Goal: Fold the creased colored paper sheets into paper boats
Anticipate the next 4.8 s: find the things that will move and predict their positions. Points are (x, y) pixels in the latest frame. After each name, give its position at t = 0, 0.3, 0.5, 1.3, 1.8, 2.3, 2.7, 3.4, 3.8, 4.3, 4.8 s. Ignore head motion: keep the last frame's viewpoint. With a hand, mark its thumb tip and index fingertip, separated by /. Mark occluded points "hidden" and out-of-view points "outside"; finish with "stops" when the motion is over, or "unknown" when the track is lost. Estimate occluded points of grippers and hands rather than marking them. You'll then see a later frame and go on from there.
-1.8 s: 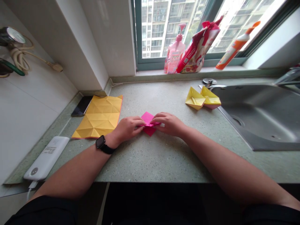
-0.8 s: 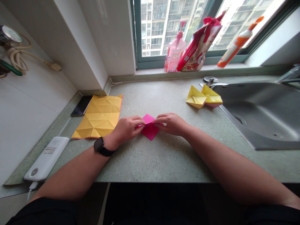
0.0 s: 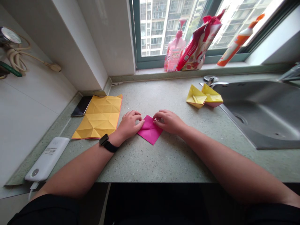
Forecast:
left hand: (144, 121)/(142, 124) (144, 122)/(143, 122) (145, 126)/(146, 126) (145, 129)/(149, 131) (144, 132)/(144, 133) (136, 129)/(135, 131) (144, 136)/(150, 131) (143, 137)/(150, 133) (142, 133)/(144, 135) (139, 127)/(136, 130) (142, 128)/(139, 124)
right hand: (155, 122)/(153, 121) (152, 124)/(150, 123) (153, 124)/(150, 124) (153, 124)/(149, 124) (153, 124)/(147, 125) (153, 124)/(147, 125) (152, 124)/(146, 121) (155, 128)/(153, 114) (162, 127)/(158, 113) (162, 127)/(158, 113) (155, 123)/(154, 122)

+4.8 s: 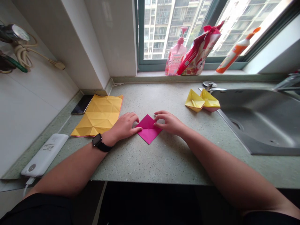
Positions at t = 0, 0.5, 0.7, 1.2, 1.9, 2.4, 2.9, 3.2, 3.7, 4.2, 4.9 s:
pink folded paper: (148, 129) (145, 123) (145, 122) (149, 120) (146, 112) (152, 112) (146, 120) (148, 122) (146, 122) (147, 120) (147, 126)
left hand: (141, 129)/(138, 125) (144, 127)/(138, 105) (144, 125)/(138, 104) (142, 123)/(140, 124) (136, 113)/(131, 113) (141, 118)/(138, 114) (137, 120)/(138, 122) (141, 127)/(146, 124) (142, 128)/(145, 128) stops
right hand: (154, 124)/(153, 124) (153, 122)/(153, 125) (153, 123)/(153, 126) (155, 121)/(155, 124) (152, 120)/(156, 100) (155, 117)/(154, 115) (157, 118)/(156, 121) (158, 120)/(157, 122) (151, 131)/(146, 129) (152, 126)/(150, 128) (155, 127)/(153, 128)

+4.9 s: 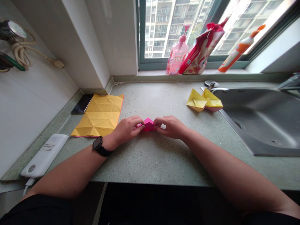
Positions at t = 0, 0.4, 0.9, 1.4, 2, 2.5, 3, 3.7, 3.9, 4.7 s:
left hand: (143, 127)/(145, 128) (145, 125)/(143, 128) (145, 124)/(142, 125) (147, 130)/(149, 131) (148, 131)/(148, 133) (147, 131)/(148, 132) (146, 131)/(150, 132) (143, 135)/(145, 136) (138, 134)/(137, 136) (149, 131)/(144, 131)
right hand: (156, 127)/(155, 128) (153, 125)/(155, 128) (153, 124)/(155, 126) (153, 124)/(154, 125) (147, 132)/(147, 121) (150, 132)/(149, 117) (160, 126)/(156, 113) (154, 128)/(150, 123) stops

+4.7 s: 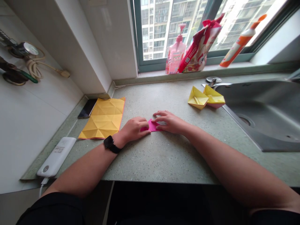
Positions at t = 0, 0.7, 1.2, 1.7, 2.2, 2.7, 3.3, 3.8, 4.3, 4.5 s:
pink folded paper: (151, 126) (153, 128) (151, 126) (149, 122) (150, 122) (151, 121) (151, 122) (150, 116) (150, 116) (150, 121)
left hand: (150, 131)/(146, 132) (150, 132)/(143, 132) (149, 132)/(147, 127) (148, 128)/(152, 118) (151, 128)/(154, 113) (152, 128)/(153, 112) (152, 128)/(152, 113) (145, 122)/(149, 110) (144, 120)/(147, 114) (145, 120)/(146, 113)
right hand: (155, 129)/(152, 124) (164, 137)/(156, 123) (161, 138)/(153, 126) (150, 130)/(151, 120) (150, 128)/(150, 116) (150, 127)/(148, 115) (151, 127)/(148, 117) (159, 119)/(151, 112) (160, 114)/(155, 116) (153, 119)/(152, 118)

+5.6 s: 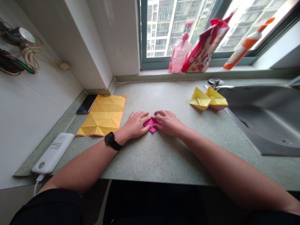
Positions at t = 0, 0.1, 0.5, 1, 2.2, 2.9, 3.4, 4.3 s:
pink folded paper: (152, 124) (152, 125) (152, 124) (152, 122) (152, 118) stops
left hand: (151, 127)/(153, 119) (151, 129)/(152, 119) (152, 131)/(152, 118) (151, 129)/(149, 118) (148, 119)/(147, 119) (151, 122)/(152, 120) (150, 122)/(150, 122) (146, 117)/(145, 118)
right hand: (152, 125)/(150, 120) (152, 127)/(150, 120) (152, 131)/(150, 118) (155, 127)/(151, 117) (159, 117)/(155, 118) (157, 120)/(153, 120) (156, 120)/(153, 121) (160, 115)/(157, 116)

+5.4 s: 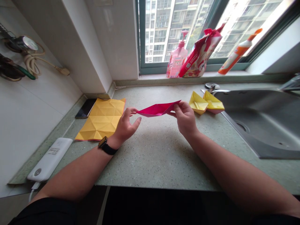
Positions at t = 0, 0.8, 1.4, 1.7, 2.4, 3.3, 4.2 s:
pink folded paper: (157, 110) (152, 122) (154, 124) (152, 122) (152, 133) stops
left hand: (140, 118)/(138, 112) (146, 123)/(147, 124) (148, 126)/(147, 124) (148, 125)/(146, 125) (152, 129)/(153, 125) (150, 131)/(154, 125) (150, 125)/(152, 117)
right hand: (174, 105)/(171, 106) (154, 126)/(154, 118) (157, 124)/(156, 126) (157, 122)/(156, 124) (156, 122)/(154, 117) (154, 132)/(154, 125) (153, 141)/(152, 121)

